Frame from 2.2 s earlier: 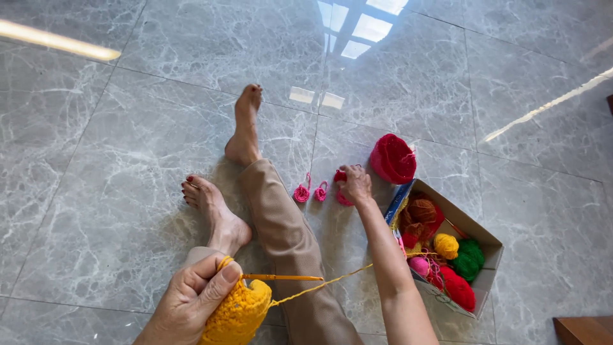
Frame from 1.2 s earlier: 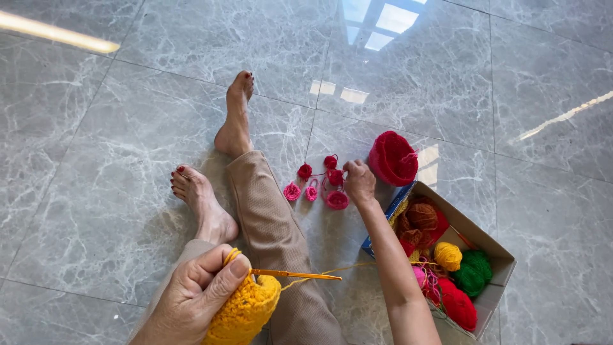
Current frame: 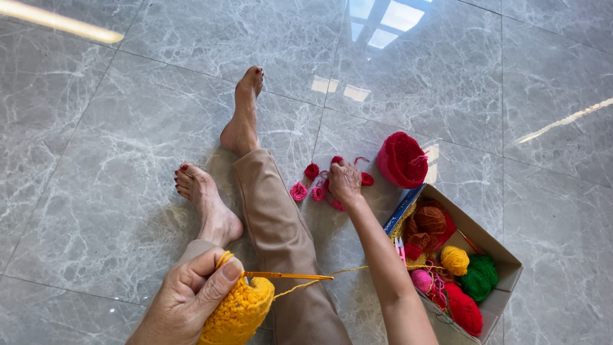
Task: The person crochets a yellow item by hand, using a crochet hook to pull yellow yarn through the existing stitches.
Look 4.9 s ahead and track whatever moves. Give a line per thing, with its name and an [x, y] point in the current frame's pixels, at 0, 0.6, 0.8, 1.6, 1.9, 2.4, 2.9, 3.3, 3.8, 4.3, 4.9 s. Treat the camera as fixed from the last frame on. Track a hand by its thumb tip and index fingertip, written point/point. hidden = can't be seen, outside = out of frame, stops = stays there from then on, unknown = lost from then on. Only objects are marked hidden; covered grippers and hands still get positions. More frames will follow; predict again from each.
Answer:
yellow crocheted piece: [239, 310] [223, 338] outside outside outside outside outside outside outside outside outside
orange crochet hook: [288, 276] [286, 292] outside outside outside outside outside outside outside outside outside
left hand: [232, 272]/[241, 281] [228, 299]/[239, 308] outside outside outside outside outside outside outside outside outside
right hand: [329, 170]/[332, 168] [305, 252]/[298, 242] outside outside outside outside outside outside outside outside outside

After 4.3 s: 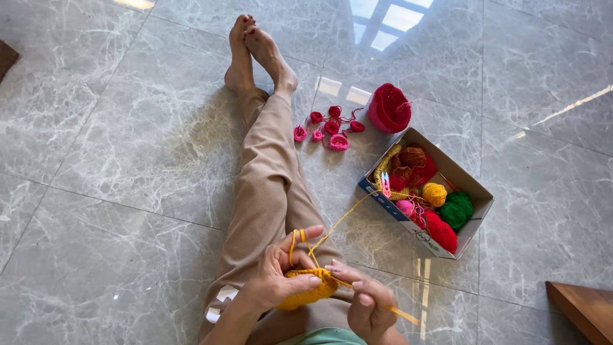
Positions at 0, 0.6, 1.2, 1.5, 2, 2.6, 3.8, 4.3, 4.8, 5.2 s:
yellow crocheted piece: [308, 289] [323, 278] [315, 280] [324, 276] [319, 288] [313, 297] [315, 290] [312, 286] [317, 292] [314, 291]
orange crochet hook: [372, 300] [343, 278] [377, 272] [352, 277] [368, 293] [371, 275] [367, 258] [364, 272] [362, 286] [372, 263]
left hand: [315, 284]/[319, 232] [330, 272]/[314, 219] [315, 275]/[323, 237] [336, 277]/[322, 224] [315, 283]/[323, 236] [310, 285]/[323, 252] [316, 296]/[333, 259] [314, 286]/[330, 255] [323, 280]/[331, 238] [311, 282]/[310, 261]
right hand: [366, 297]/[360, 286] [334, 274]/[334, 267] [371, 270]/[363, 269] [345, 273]/[343, 266] [353, 287]/[350, 278] [373, 277]/[361, 274] [372, 261]/[359, 260] [352, 271]/[348, 268] [353, 289]/[345, 278] [375, 266]/[361, 267]

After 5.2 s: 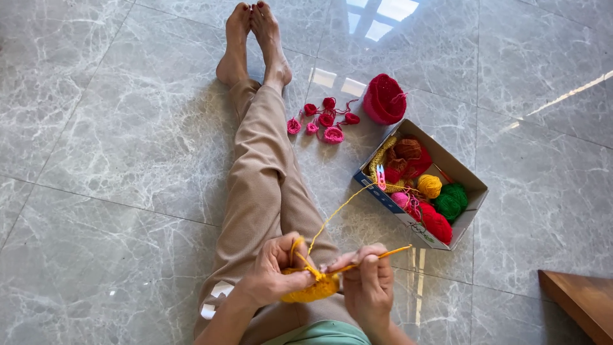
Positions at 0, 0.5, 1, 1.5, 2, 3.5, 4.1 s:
yellow crocheted piece: [311, 288] [320, 280] [303, 294] [319, 267] [299, 287] [322, 278] [322, 275]
orange crochet hook: [369, 260] [336, 280] [369, 285] [343, 269] [366, 284] [345, 261] [351, 272]
left hand: [308, 279]/[306, 258] [324, 278]/[328, 266] [309, 285]/[309, 219] [331, 272]/[304, 217] [307, 277]/[319, 221] [326, 283]/[330, 223] [323, 272]/[311, 218]
right hand: [372, 263]/[358, 264] [325, 277]/[327, 270] [362, 280]/[357, 276] [333, 266]/[333, 260] [356, 283]/[352, 272] [352, 259]/[341, 259] [349, 271]/[347, 266]

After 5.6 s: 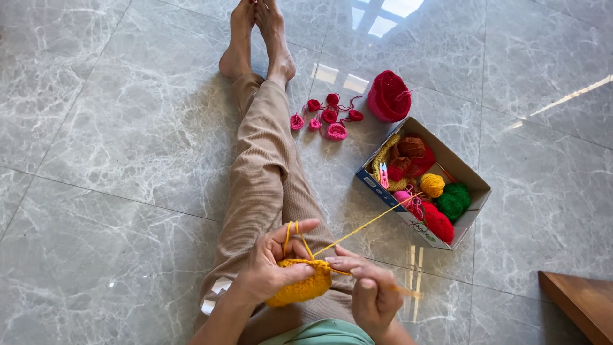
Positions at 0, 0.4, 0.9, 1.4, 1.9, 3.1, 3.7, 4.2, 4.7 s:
yellow crocheted piece: [302, 284] [310, 265] [302, 278] [316, 272] [299, 285] [297, 299] [317, 282] [312, 281] [309, 301]
orange crochet hook: [372, 282] [341, 270] [364, 273] [345, 268] [368, 274] [369, 290] [363, 256] [368, 255] [368, 264]
left hand: [308, 273]/[314, 226] [323, 264]/[301, 207] [307, 268]/[310, 221] [329, 271]/[314, 216] [305, 275]/[312, 218] [302, 278]/[317, 225] [323, 270]/[326, 224] [320, 268]/[322, 219] [309, 281]/[328, 232]
right hand: [367, 279]/[356, 273] [333, 263]/[330, 257] [356, 271]/[350, 264] [335, 262]/[336, 255] [361, 274]/[354, 265] [362, 294]/[357, 282] [372, 257]/[358, 252] [372, 255]/[360, 249] [372, 265]/[361, 260]

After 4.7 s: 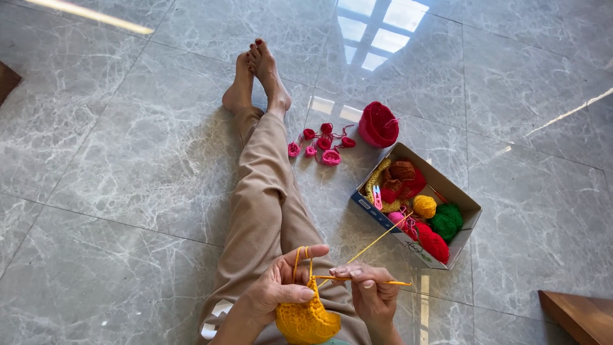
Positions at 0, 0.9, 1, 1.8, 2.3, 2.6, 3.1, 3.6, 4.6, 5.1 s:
yellow crocheted piece: [306, 319] [321, 291] [319, 288] [305, 294] [303, 288] [302, 309] [311, 294] [309, 289] [314, 283] [307, 299]
orange crochet hook: [363, 281] [353, 267] [344, 272] [366, 271] [344, 292] [341, 307] [361, 284] [332, 289] [341, 287] [356, 291]
left hand: [307, 299]/[324, 250] [316, 293]/[306, 233] [314, 288]/[308, 237] [308, 296]/[307, 251] [305, 290]/[305, 245] [317, 297]/[315, 245] [314, 299]/[320, 257] [319, 286]/[308, 236] [322, 286]/[287, 226] [310, 291]/[304, 230]
right hand: [367, 281]/[356, 276] [358, 266]/[347, 264] [348, 274]/[343, 268] [366, 272]/[355, 270] [334, 290]/[335, 283] [327, 303]/[326, 296] [354, 286]/[344, 282] [324, 285]/[324, 279] [334, 285]/[333, 278] [346, 291]/[342, 283]

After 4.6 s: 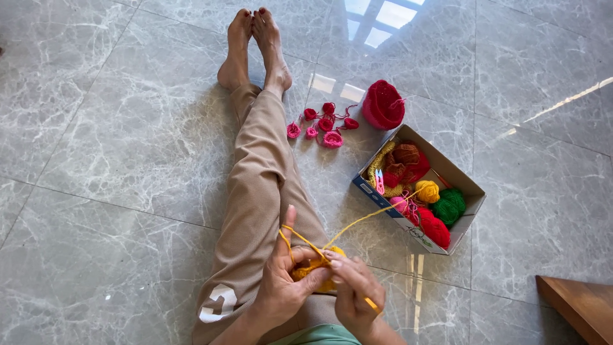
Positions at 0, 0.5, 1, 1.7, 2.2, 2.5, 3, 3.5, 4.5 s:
yellow crocheted piece: [317, 271] [309, 286] [298, 290] [304, 298] [294, 318] [318, 279] [314, 283] [302, 292] [305, 284]
orange crochet hook: [344, 276] [360, 281] [363, 280] [366, 280] [363, 283] [350, 266] [346, 270] [353, 251] [353, 275]
left hand: [325, 274]/[290, 213] [312, 279]/[307, 217] [299, 275]/[310, 226] [309, 285]/[317, 231] [293, 295]/[325, 248] [326, 286]/[320, 224] [320, 277]/[314, 223] [312, 290]/[321, 237] [303, 277]/[314, 236]
right hand: [337, 273]/[336, 266] [350, 280]/[345, 272] [358, 284]/[352, 277] [362, 282]/[354, 277] [366, 285]/[360, 281] [352, 265]/[344, 261] [344, 269]/[343, 266] [357, 250]/[345, 250] [340, 273]/[338, 267]

